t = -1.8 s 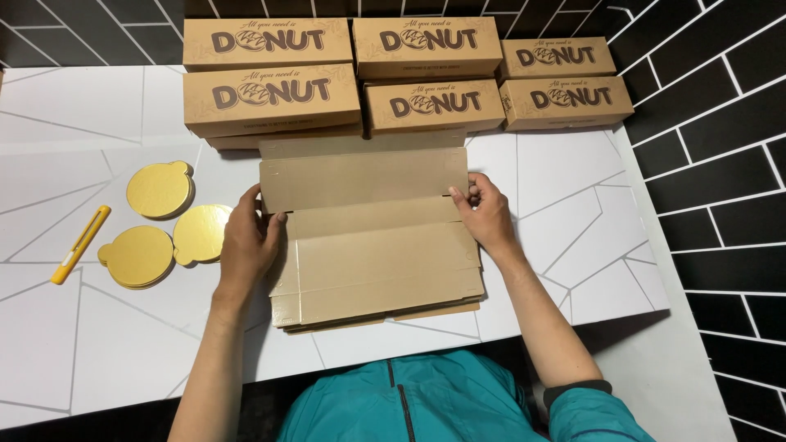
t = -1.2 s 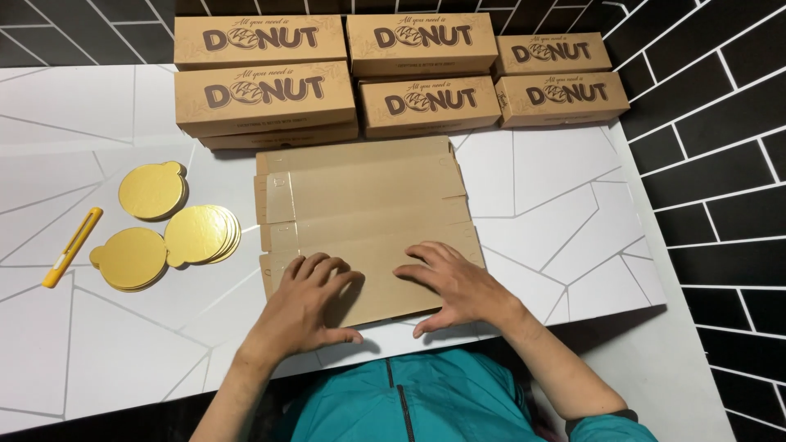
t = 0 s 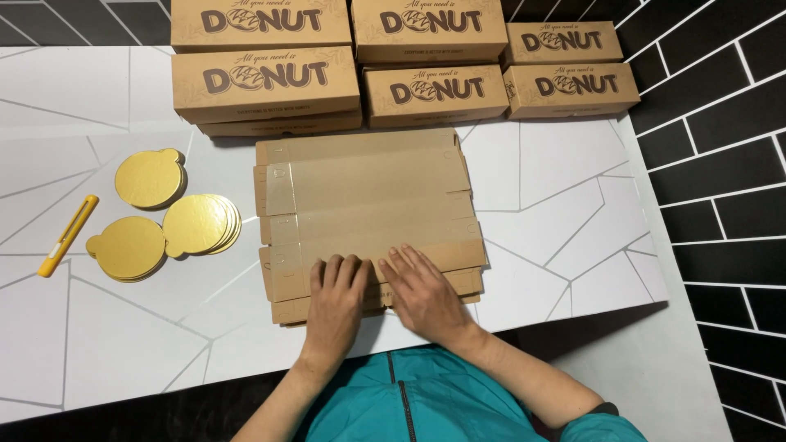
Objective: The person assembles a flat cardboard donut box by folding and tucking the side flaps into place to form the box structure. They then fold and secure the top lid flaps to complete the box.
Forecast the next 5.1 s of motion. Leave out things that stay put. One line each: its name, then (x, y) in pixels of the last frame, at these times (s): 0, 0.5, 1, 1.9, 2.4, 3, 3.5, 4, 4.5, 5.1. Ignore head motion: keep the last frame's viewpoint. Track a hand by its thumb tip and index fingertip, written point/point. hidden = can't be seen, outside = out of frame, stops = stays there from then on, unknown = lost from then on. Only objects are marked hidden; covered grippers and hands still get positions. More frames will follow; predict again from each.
left hand: (357, 284)/(369, 266) (339, 311)/(329, 267) (327, 310)/(300, 269) (313, 320)/(308, 318) (383, 221)/(388, 189) (426, 171)/(425, 152) (422, 174)/(420, 138) (422, 176)/(419, 139) (421, 176)/(423, 159) (431, 190)/(430, 162)
right hand: (392, 292)/(378, 263) (405, 302)/(405, 257) (462, 284)/(475, 243) (461, 284)/(463, 279) (459, 151)/(460, 135) (447, 142)/(450, 127) (431, 166)/(422, 139) (433, 170)/(428, 146) (449, 170)/(462, 149) (457, 176)/(465, 161)

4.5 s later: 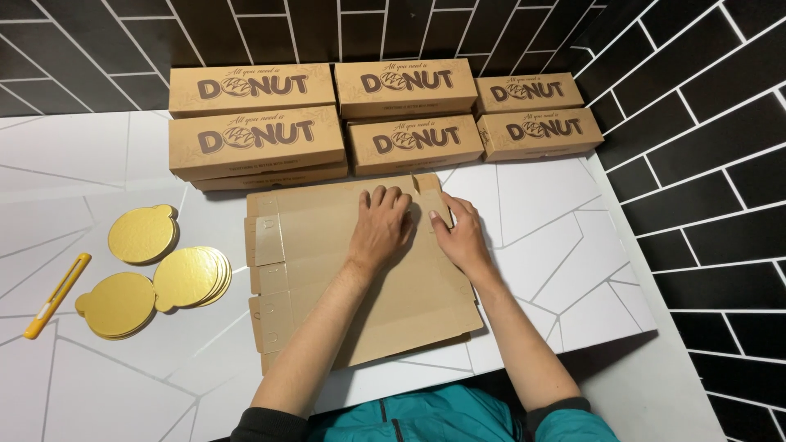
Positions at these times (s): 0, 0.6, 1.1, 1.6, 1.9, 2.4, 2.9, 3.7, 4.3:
left hand: (407, 220)/(407, 204) (416, 233)/(413, 208) (409, 234)/(410, 205) (407, 235)/(410, 208) (411, 233)/(410, 209) (411, 240)/(406, 203) stops
right hand: (432, 214)/(444, 194) (440, 219)/(447, 204) (421, 228)/(422, 204) (416, 221)/(417, 200) (418, 228)/(415, 203) (435, 251)/(432, 230) (451, 257)/(457, 239) (418, 271)/(418, 247) (418, 302)/(425, 265)

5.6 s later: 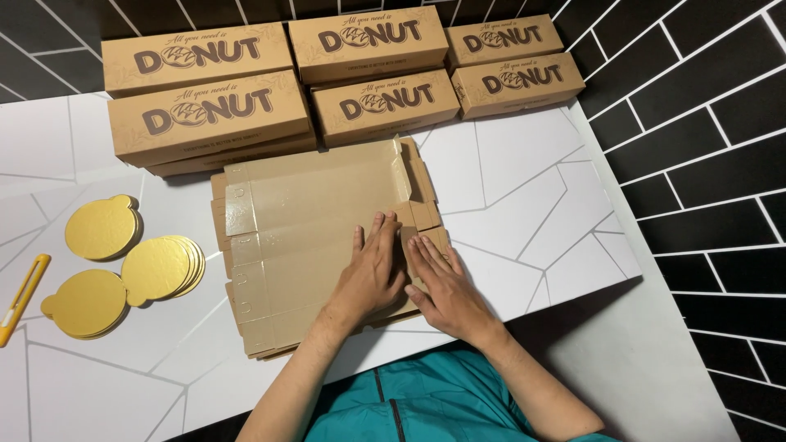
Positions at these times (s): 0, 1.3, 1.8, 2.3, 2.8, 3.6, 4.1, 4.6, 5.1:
left hand: (401, 275)/(400, 228) (412, 267)/(398, 245) (415, 266)/(402, 233) (414, 273)/(403, 235) (413, 290)/(400, 235) (412, 289)/(401, 235) (402, 291)/(392, 224) (404, 292)/(425, 234) (404, 293)/(416, 239)
right hand: (405, 287)/(408, 243) (426, 302)/(422, 271) (451, 297)/(452, 271) (421, 319)/(417, 283) (424, 304)/(422, 270) (427, 330)/(428, 304) (419, 314)/(437, 277) (437, 279)/(429, 243) (400, 252)/(394, 225)

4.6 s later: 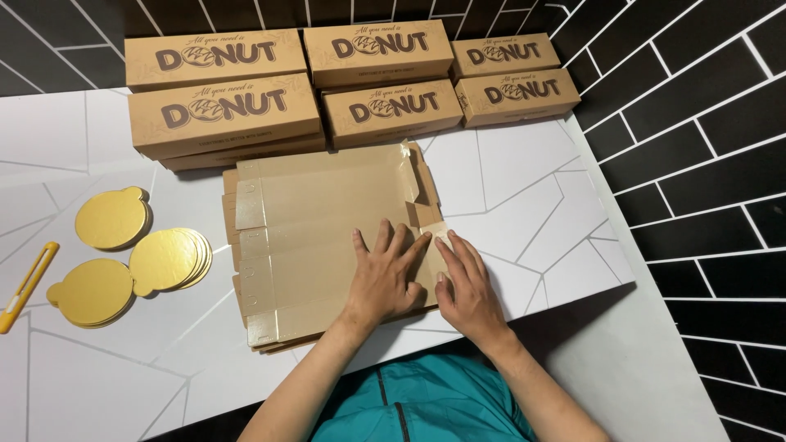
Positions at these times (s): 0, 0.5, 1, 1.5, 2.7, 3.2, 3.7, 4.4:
left hand: (408, 289)/(429, 234) (408, 290)/(420, 239) (407, 285)/(386, 234) (368, 287)/(361, 241) (253, 200)/(234, 177) (251, 192)/(226, 172) (266, 205)/(262, 170) (257, 211)/(257, 177)
right hand: (441, 276)/(435, 240) (406, 249)/(400, 223) (419, 251)/(421, 222) (394, 229)/(395, 196) (385, 199)/(399, 163) (277, 206)/(271, 169) (276, 206)/(262, 159) (276, 207)/(263, 172)

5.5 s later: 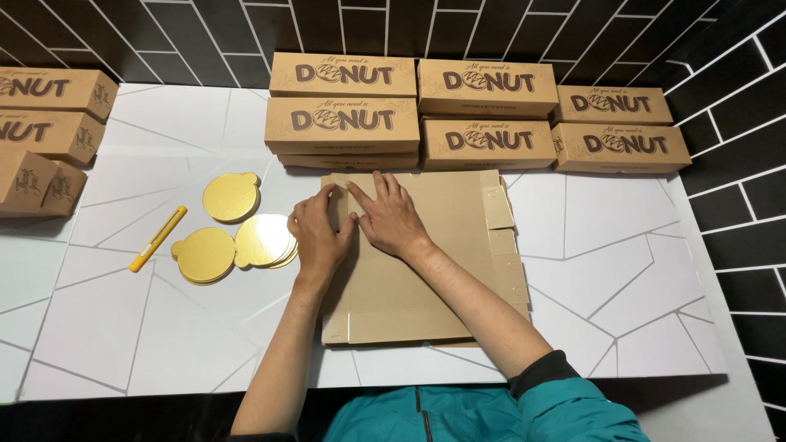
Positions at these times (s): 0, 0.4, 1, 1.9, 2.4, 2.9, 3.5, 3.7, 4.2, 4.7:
left hand: (354, 219)/(332, 189) (361, 227)/(343, 190) (368, 235)/(358, 194) (360, 269)/(356, 232) (342, 224)/(314, 196) (350, 262)/(323, 252) (350, 259)/(324, 242) (352, 262)/(329, 237) (367, 277)/(363, 248) (369, 286)/(362, 250)
right hand: (367, 217)/(350, 187) (368, 214)/(361, 182) (374, 215)/(360, 195) (379, 214)/(359, 195) (376, 217)/(364, 192) (372, 214)/(365, 208) (360, 257)/(357, 234) (363, 259)/(357, 235) (377, 265)/(359, 237) (377, 266)/(360, 243)

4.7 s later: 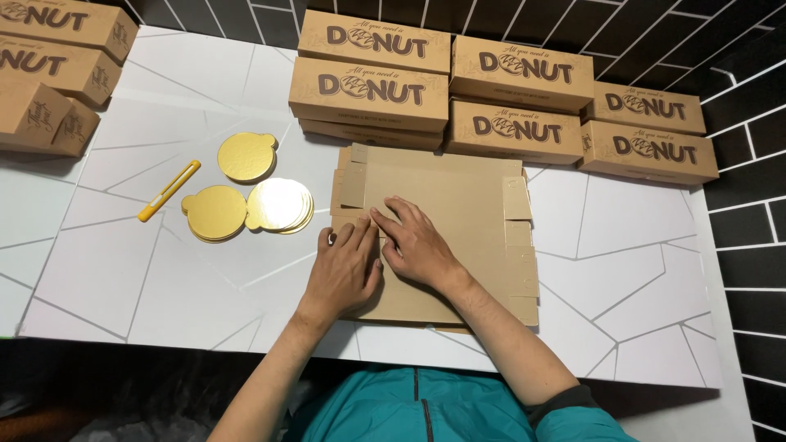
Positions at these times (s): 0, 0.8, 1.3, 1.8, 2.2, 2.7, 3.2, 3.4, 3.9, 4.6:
left hand: (379, 262)/(376, 225) (359, 261)/(332, 233) (352, 262)/(328, 239) (353, 259)/(338, 233) (392, 284)/(379, 251) (387, 277)/(367, 246) (391, 305)/(376, 259) (387, 318)/(370, 280) (360, 313)/(355, 290) (361, 320)/(330, 287)
right hand: (389, 243)/(374, 218) (383, 237)/(393, 214) (376, 249)/(359, 227) (377, 251)/(364, 228) (392, 241)/(371, 223) (377, 244)/(372, 231) (376, 244)/(371, 234) (378, 241)/(371, 235) (400, 232)/(376, 230) (379, 266)/(359, 254)

